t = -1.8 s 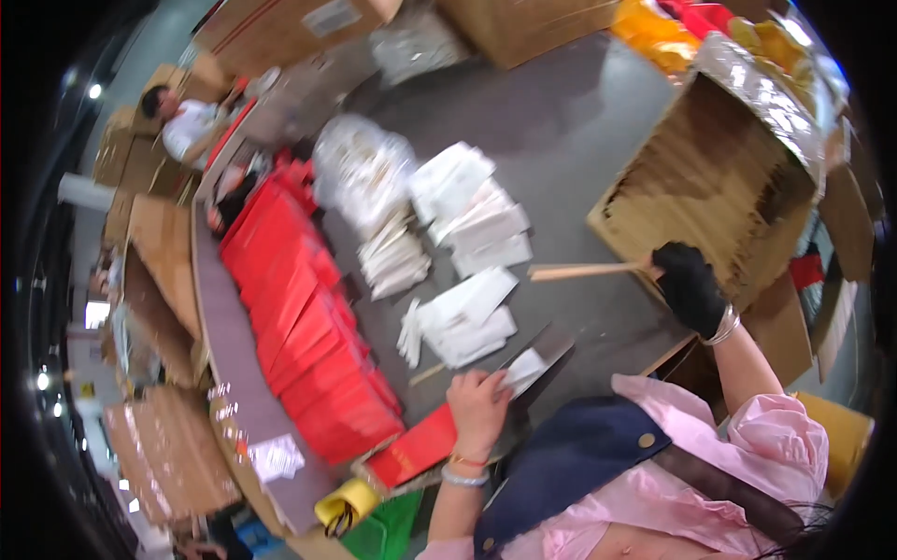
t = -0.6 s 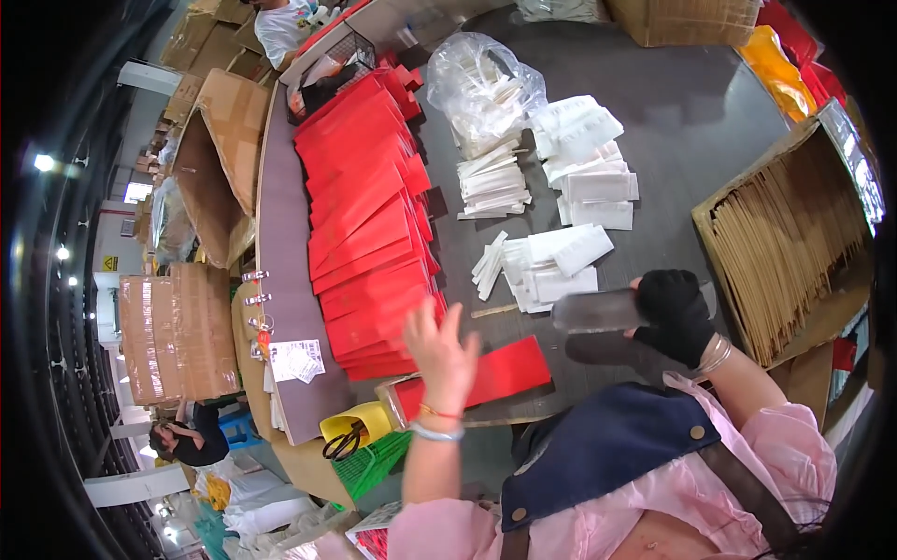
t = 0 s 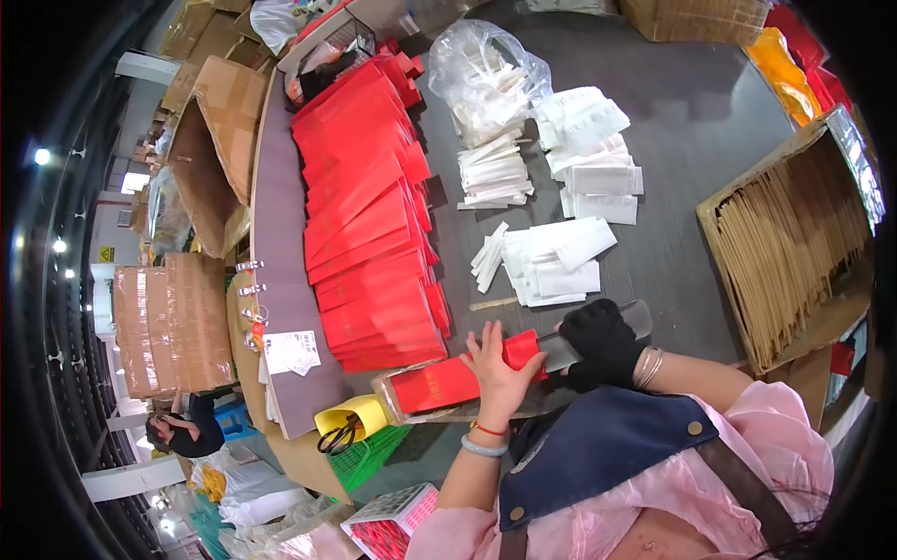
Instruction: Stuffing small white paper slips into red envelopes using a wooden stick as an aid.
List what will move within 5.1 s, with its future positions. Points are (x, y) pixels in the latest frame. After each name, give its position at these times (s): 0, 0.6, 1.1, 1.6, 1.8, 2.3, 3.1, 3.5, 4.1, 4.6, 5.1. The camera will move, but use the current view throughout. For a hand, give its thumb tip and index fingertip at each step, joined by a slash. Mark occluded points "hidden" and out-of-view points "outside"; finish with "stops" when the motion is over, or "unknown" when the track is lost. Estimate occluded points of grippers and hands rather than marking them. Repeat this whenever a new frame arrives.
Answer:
long metal guide blade: (572, 344) (574, 342) (574, 342) (574, 342) (574, 342) (624, 297) (559, 351) (591, 336) stops
red paper envelope: (460, 378) (492, 372) (492, 372) (475, 381) (473, 380) (421, 326) (383, 343) stops
pair of wooden chopsticks: hidden hidden (786, 219) (573, 341) (581, 331) hidden hidden hidden hidden hidden hidden
pair of wooden chopsticks: hidden hidden hidden hidden hidden hidden hidden hidden hidden (789, 229) (622, 272)
white folded paper slip: (586, 244) (586, 244) (587, 255) (576, 345) (576, 345) hidden hidden hidden hidden hidden hidden
left hand: (539, 352)/(496, 322) (500, 278)/(493, 276) (566, 287)/(556, 274) (558, 371)/(543, 332) (561, 369)/(548, 325) (482, 338)/(487, 323) (513, 315)/(489, 296) (486, 284)/(483, 286) (487, 271)/(482, 270) (526, 253)/(521, 234) (564, 325)/(552, 313)
right hand: (572, 373)/(569, 327) (788, 276)/(794, 266) (794, 271)/(796, 260) (614, 334)/(607, 323) (621, 319)/(617, 307) (627, 331)/(634, 286) (579, 356)/(568, 315) (785, 266)/(791, 254) (788, 276)/(794, 264) (776, 268)/(773, 260) (672, 288)/(667, 278)

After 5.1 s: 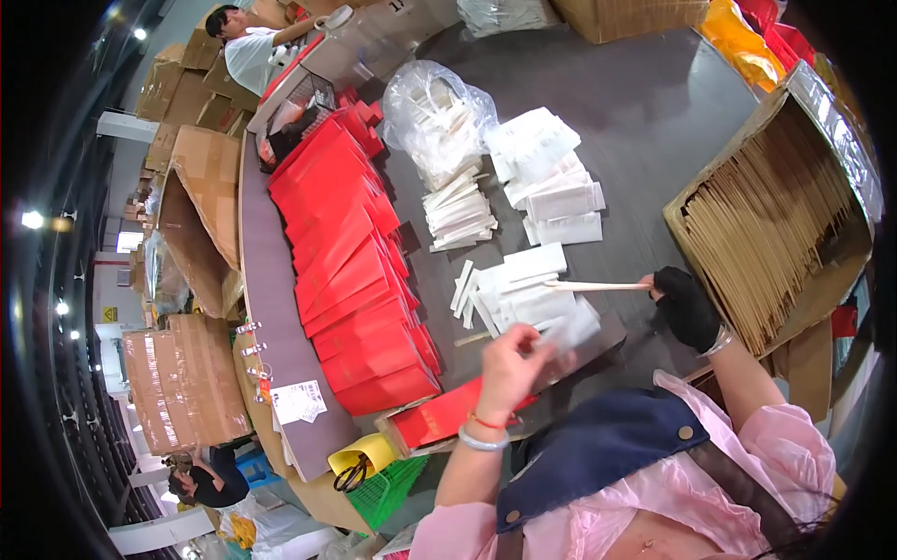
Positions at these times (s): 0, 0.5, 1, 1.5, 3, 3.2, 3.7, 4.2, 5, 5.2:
long metal guide blade: (582, 354) (582, 354) (554, 363) (572, 348) (560, 366) (560, 366) (560, 366) (559, 357) (584, 352) (548, 371)
red paper envelope: (451, 412) (464, 411) (467, 408) (384, 394) (384, 394) (384, 394) (384, 394) (384, 394) hidden hidden
red paper envelope: hidden hidden hidden (449, 414) (450, 416) (461, 408) (464, 409) (469, 407) (385, 390) (385, 390)
pair of wooden chopsticks: (600, 286) (557, 356) hidden hidden hidden hidden hidden hidden hidden hidden
white folded paper slip: (573, 329) (569, 361) hidden hidden hidden hidden hidden hidden hidden hidden
white folded paper slip: hidden hidden hidden hidden (552, 306) (572, 352) (561, 362) hidden hidden hidden
left hand: (547, 347)/(534, 337) (551, 391)/(531, 356) (535, 386)/(542, 368) (532, 377)/(478, 356) (534, 333)/(524, 329) (549, 366)/(541, 356) (548, 392)/(529, 354) (542, 380)/(548, 354) (530, 379)/(479, 356) (520, 361)/(480, 336)
right hand: (652, 293)/(646, 284) (610, 331)/(601, 328) (588, 365)/(577, 323) (608, 363)/(602, 320) (779, 257)/(781, 240) (784, 252)/(788, 235) (588, 354)/(578, 344) (579, 363)/(572, 332) (586, 381)/(580, 336) (561, 390)/(539, 342)

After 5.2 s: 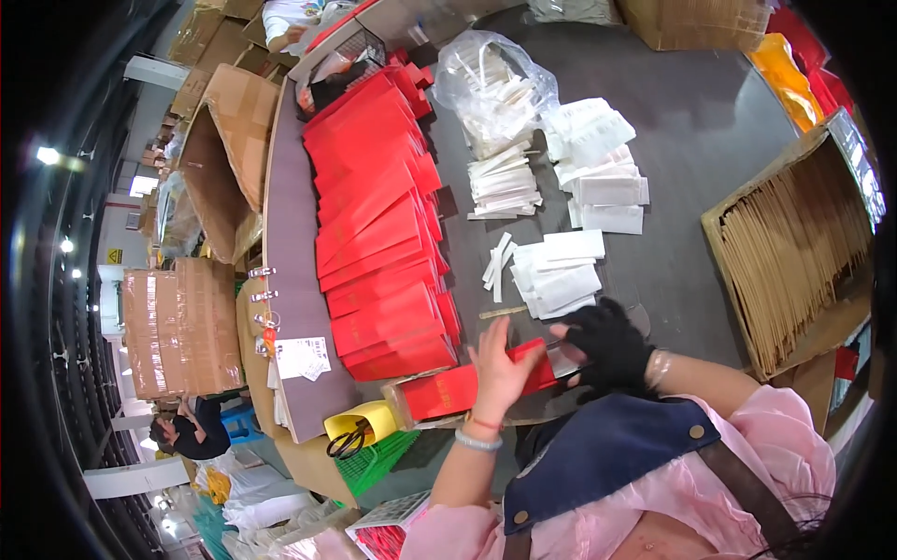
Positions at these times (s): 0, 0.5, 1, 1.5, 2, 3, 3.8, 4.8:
long metal guide blade: (568, 358) (576, 350) (576, 350) (576, 350) (576, 350) (622, 323) (621, 336) (576, 349)
red paper envelope: (467, 385) (501, 386) (501, 386) (501, 386) (480, 391) (393, 356) stops
red paper envelope: hidden hidden hidden hidden hidden (462, 389) (464, 390) (493, 378)
white folded paper slip: hidden hidden hidden (606, 274) (577, 348) hidden hidden hidden
thin white toothpick packet: (499, 252) (502, 253) (600, 246) hidden hidden hidden hidden hidden
left hand: (539, 345)/(502, 315) (502, 282)/(495, 281) (584, 248)/(581, 239) (588, 298)/(583, 281) (562, 380)/(548, 340) (536, 358)/(492, 329) (552, 362)/(499, 332) (495, 292)/(489, 291)
right hand: (578, 379)/(565, 326) (792, 284)/(797, 270) (786, 287)/(794, 269) (803, 282)/(808, 268) (627, 341)/(619, 329) (630, 348)/(633, 304) (630, 363)/(624, 319) (791, 278)/(798, 261)

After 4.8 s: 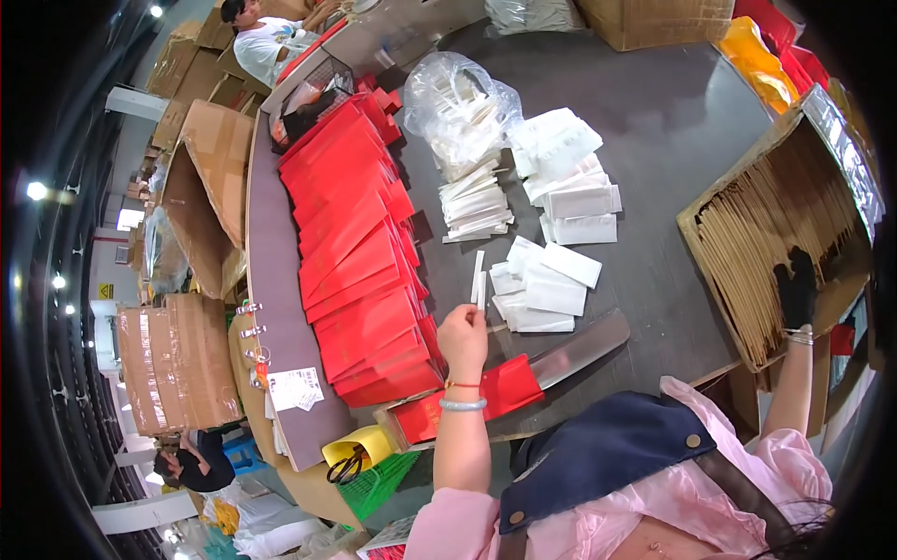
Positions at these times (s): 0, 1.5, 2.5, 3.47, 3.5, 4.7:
long metal guide blade: (563, 360) (563, 360) (586, 352) (570, 359) stops
red paper envelope: (484, 393) (472, 401) (383, 374) stops
thin white toothpick packet: hidden (475, 277) (475, 277) (563, 257) (564, 257) hidden
left hand: (479, 310)/(474, 310) (558, 375)/(550, 340) (537, 375)/(486, 351) (547, 268)/(544, 267) (548, 268)/(545, 267) (556, 386)/(540, 348)
right hand: (778, 266)/(784, 248) (572, 369)/(564, 348) (584, 383)/(579, 338) (777, 269)/(780, 259) (778, 269)/(781, 259) (615, 333)/(613, 322)

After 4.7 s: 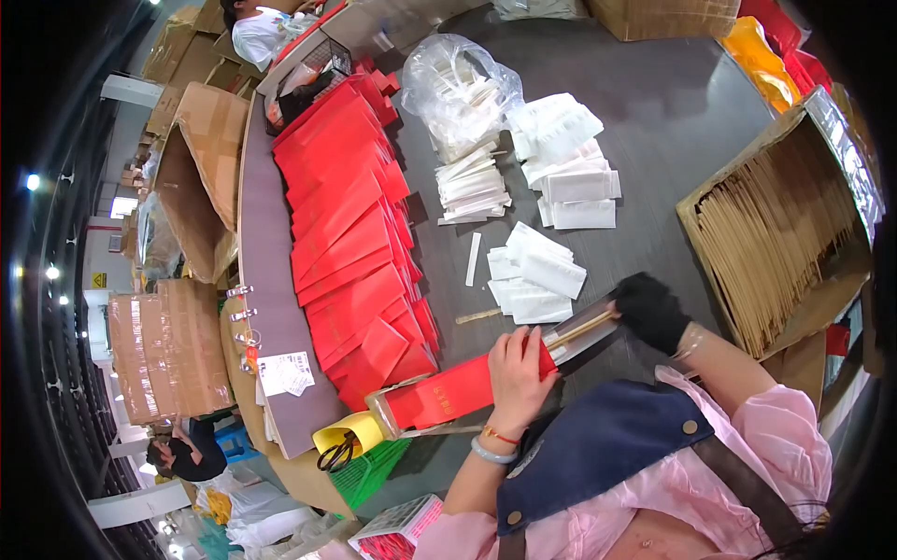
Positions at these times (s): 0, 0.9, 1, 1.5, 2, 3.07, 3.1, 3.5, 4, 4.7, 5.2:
long metal guide blade: (570, 344) (610, 321) (606, 325) (575, 346) (575, 346) (575, 346) (575, 346) (575, 346) (595, 321) (587, 339) (565, 344)
red paper envelope: (464, 388) (371, 351) (371, 351) (371, 351) (371, 351) (371, 351) (371, 351) (371, 351) (371, 351) hidden hidden
red paper envelope: hidden (454, 390) (454, 388) (454, 388) (454, 388) (454, 391) (455, 391) (462, 389) (436, 375) (370, 351) (370, 351)
red paper envelope: hidden hidden hidden hidden hidden hidden hidden hidden hidden (446, 393) (469, 387)
pair of wooden chopsticks: hidden hidden hidden hidden hidden (625, 298) (603, 315) (579, 329) hidden hidden hidden
small pile of white paper slips: (535, 276) (535, 276) (535, 276) (530, 274) (566, 273) stops
left hand: (554, 371)/(539, 332) (531, 361)/(481, 334) (533, 361)/(481, 335) (494, 298)/(470, 282) (508, 277)/(504, 276) (549, 364)/(539, 333) (545, 368)/(533, 335) (554, 373)/(540, 332) (511, 363)/(518, 348) (532, 360)/(480, 332) (482, 225)/(474, 184)
right hand: (616, 319)/(614, 308) (617, 345)/(616, 300) (614, 350)/(611, 306) (547, 317)/(531, 272) (639, 280)/(624, 252) (692, 297)/(683, 287) (674, 309)/(663, 298) (616, 310)/(615, 303) (609, 348)/(607, 303) (580, 371)/(579, 326) (624, 315)/(628, 276)

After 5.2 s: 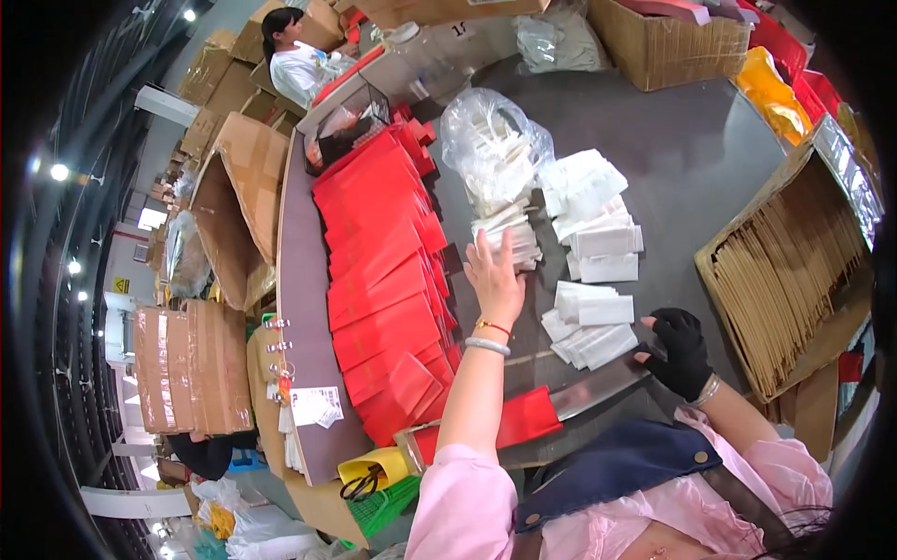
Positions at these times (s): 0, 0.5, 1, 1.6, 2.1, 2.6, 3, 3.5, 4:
long metal guide blade: (586, 392) (586, 392) (586, 392) (586, 392) (586, 392) (586, 392) (586, 392) (637, 349) (621, 375)
red paper envelope: (505, 421) (505, 421) (505, 421) (505, 421) (505, 421) (491, 429) (499, 425) (397, 403) (397, 403)
red paper envelope: hidden hidden hidden hidden hidden hidden hidden (498, 423) (477, 429)
pair of wooden chopsticks: hidden hidden hidden hidden (780, 247) (604, 380) hidden hidden hidden
white folded paper slip: hidden hidden hidden hidden (612, 316) (597, 378) hidden hidden hidden
bunch of thin white packets: (510, 245) (510, 282) (514, 294) stops
left hand: (513, 275)/(507, 236) (506, 339)/(505, 308) (499, 293)/(502, 279) (576, 318)/(576, 310) (591, 343)/(586, 328) (569, 419)/(555, 384) (586, 400)/(576, 364) (469, 373)/(468, 356) (555, 404)/(508, 378)
right hand: (643, 360)/(647, 323) (661, 344)/(664, 312) (704, 320)/(710, 291) (790, 307)/(795, 291) (790, 299)/(793, 286) (649, 367)/(641, 359) (604, 387)/(605, 371) (643, 376)/(648, 333) (624, 402)/(620, 360)

